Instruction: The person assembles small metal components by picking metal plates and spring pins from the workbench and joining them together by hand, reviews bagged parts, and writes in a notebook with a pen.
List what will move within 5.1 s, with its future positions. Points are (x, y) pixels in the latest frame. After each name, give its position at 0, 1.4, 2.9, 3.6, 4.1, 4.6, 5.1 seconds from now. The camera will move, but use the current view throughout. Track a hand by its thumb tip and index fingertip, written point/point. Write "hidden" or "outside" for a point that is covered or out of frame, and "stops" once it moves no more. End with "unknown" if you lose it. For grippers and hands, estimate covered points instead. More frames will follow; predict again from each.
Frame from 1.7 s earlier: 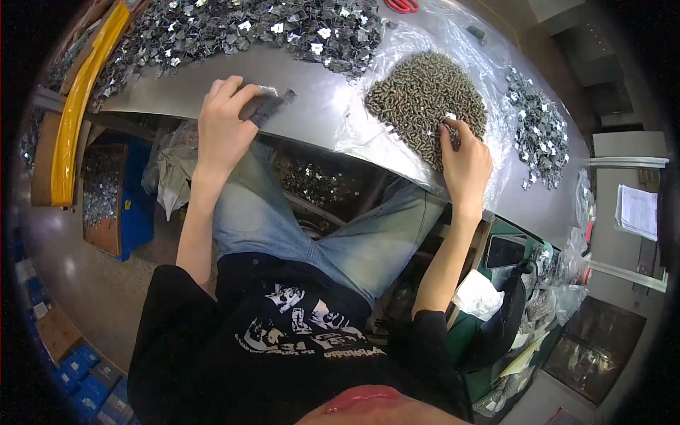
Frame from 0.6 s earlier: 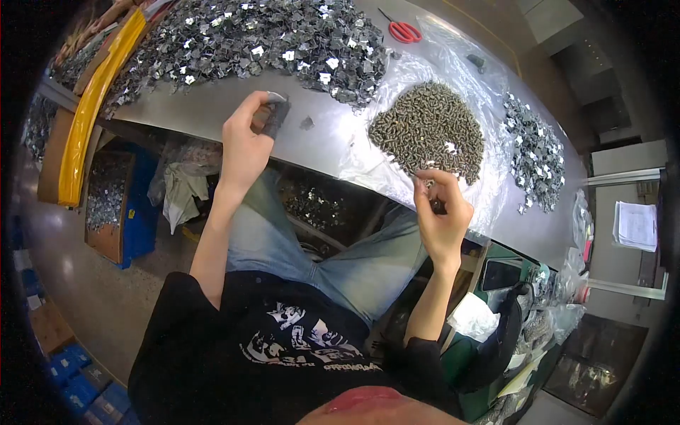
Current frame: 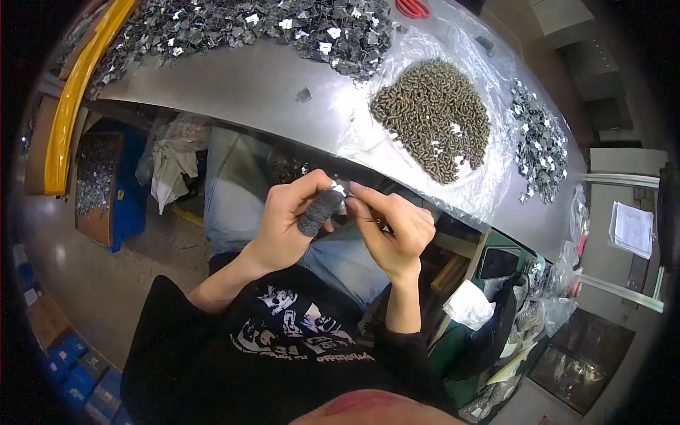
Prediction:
small metal plate: (304, 96) (304, 96) (353, 155) (344, 203) (340, 227) hidden hidden
left hand: (336, 207)/(343, 203) (345, 260)/(349, 257) (349, 168)/(343, 171) (334, 220)/(332, 213) (333, 238)/(316, 237) (340, 285)/(341, 282) (270, 52)/(276, 31)
right hand: (355, 200)/(359, 189) (359, 235)/(371, 224) (452, 139)/(455, 133) (360, 221)/(353, 199) (351, 239)/(367, 215) (352, 258)/(349, 236) (393, 206)/(394, 187)

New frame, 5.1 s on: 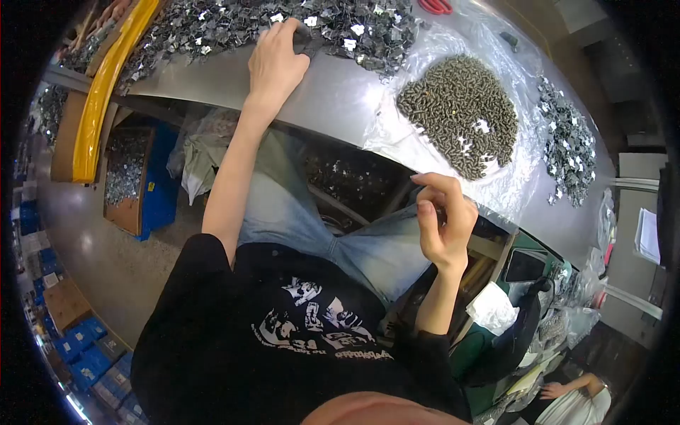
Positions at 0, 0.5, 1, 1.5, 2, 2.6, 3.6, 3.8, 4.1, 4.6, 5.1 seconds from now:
small metal plate: hidden (311, 53) (325, 48) (382, 171) (446, 290) (471, 331) (455, 343) (458, 345) (456, 344) hidden hidden
left hand: (296, 49)/(300, 29) (295, 73)/(307, 53) (328, 83)/(340, 61) (375, 193)/(381, 169) (451, 294)/(437, 290) (470, 336)/(462, 335) (452, 348)/(448, 341) (457, 354)/(449, 344) (452, 352)/(449, 343) (422, 347)/(419, 336) (403, 335)/(394, 325)
right hand: (416, 198)/(418, 179) (483, 149)/(498, 144) (478, 140)/(483, 138) (408, 203)/(412, 189) (450, 330)/(461, 326) (468, 347)/(481, 346) (455, 358)/(463, 359) (458, 361)/(477, 360) (451, 356)/(470, 357) (437, 374)/(448, 369) (440, 365)/(451, 360)

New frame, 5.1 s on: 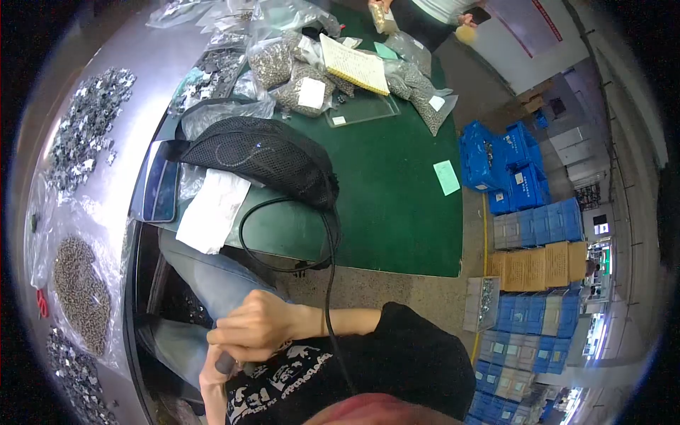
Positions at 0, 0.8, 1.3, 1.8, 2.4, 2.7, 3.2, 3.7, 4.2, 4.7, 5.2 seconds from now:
left hand: (235, 349)/(234, 350) (212, 352)/(216, 355) (197, 329)/(196, 341) (210, 324)/(209, 340) (217, 320)/(215, 336) (218, 321)/(217, 336) (223, 321)/(220, 336) (223, 321)/(221, 336) (218, 317)/(219, 333) (220, 288)/(218, 299) (208, 289)/(210, 290)
right hand: (229, 347)/(219, 338) (235, 330)/(225, 319) (237, 321)/(224, 312) (368, 349)/(292, 348) outside outside outside outside (238, 332)/(209, 338) (438, 248)/(438, 251) (379, 119)/(376, 97)

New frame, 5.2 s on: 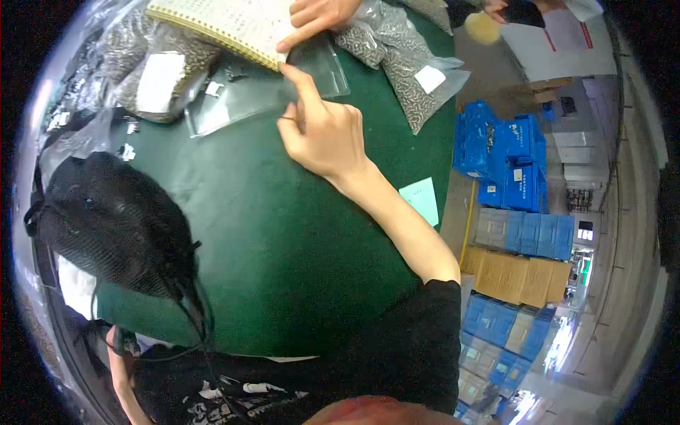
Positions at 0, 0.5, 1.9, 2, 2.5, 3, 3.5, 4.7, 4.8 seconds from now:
left hand: (114, 330)/(120, 325) (134, 324)/(141, 321) (120, 358)/(130, 365) (117, 364)/(123, 361) (107, 377)/(115, 385) (107, 380)/(110, 384) (122, 378)/(117, 369) unknown
right hand: (293, 110)/(286, 67) (294, 112)/(288, 72) (293, 108)/(284, 78) (293, 108)/(287, 79) (221, 378)/(202, 372) (152, 378)/(147, 374) unknown

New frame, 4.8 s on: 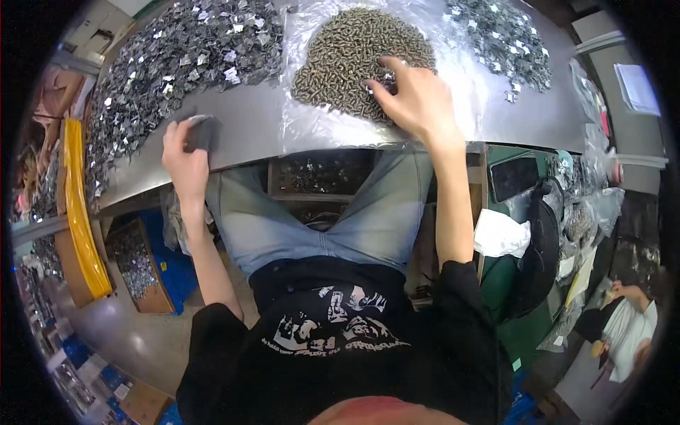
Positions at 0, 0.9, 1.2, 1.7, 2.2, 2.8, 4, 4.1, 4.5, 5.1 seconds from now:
small metal plate: (199, 118) (314, 163) (318, 180) (326, 203) (339, 225) hidden hidden hidden hidden hidden
left hand: (196, 143)/(193, 119) (319, 166)/(318, 175) (323, 189)/(323, 192) (338, 217)/(331, 215) (347, 238)/(334, 235) (351, 257)/(355, 258) (222, 119)/(212, 117) (225, 118)/(215, 116) (231, 114)/(220, 108) (239, 124)/(226, 115)
right hand: (379, 79)/(391, 65) (349, 180)/(346, 165) (348, 192)/(342, 176) (347, 215)/(345, 204) (354, 227)/(365, 206) (360, 229)/(367, 228) (397, 82)/(412, 75) (389, 83)/(402, 68) (374, 77)/(381, 72) (366, 83)/(375, 72)

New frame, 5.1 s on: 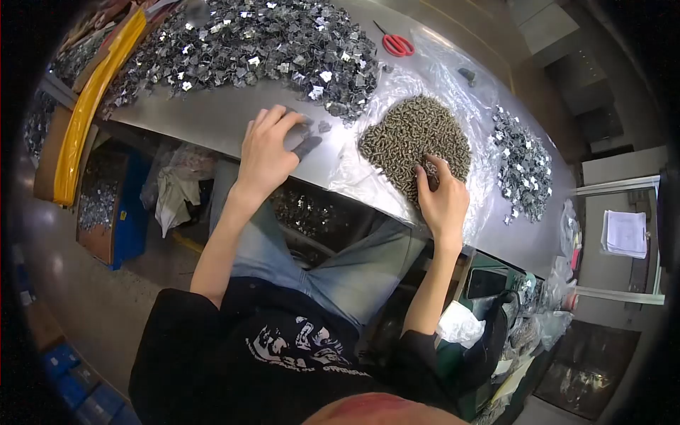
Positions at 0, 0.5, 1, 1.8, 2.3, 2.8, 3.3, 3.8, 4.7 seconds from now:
small metal plate: (302, 123) (292, 120) (279, 137) (362, 188) (336, 205) (338, 234) (334, 239) hidden hidden
small metal plate: (324, 126) (324, 126) (324, 126) (324, 126) (324, 126) (324, 126) (324, 126) (324, 126) (318, 143)
left hand: (310, 141)/(304, 125) (300, 144)/(293, 131) (287, 157)/(287, 147) (356, 187)/(366, 182) (338, 217)/(338, 217) (338, 249)/(332, 242) (335, 252)/(325, 247) (332, 285)/(322, 280) (323, 161)/(330, 155)
right hand: (423, 168)/(430, 162) (424, 167)/(430, 163) (422, 166)/(428, 163) (390, 187)/(395, 180) (360, 208)/(364, 196) (353, 245)/(355, 233) (348, 250)/(364, 229) (351, 269)/(353, 252) (431, 168)/(435, 167)

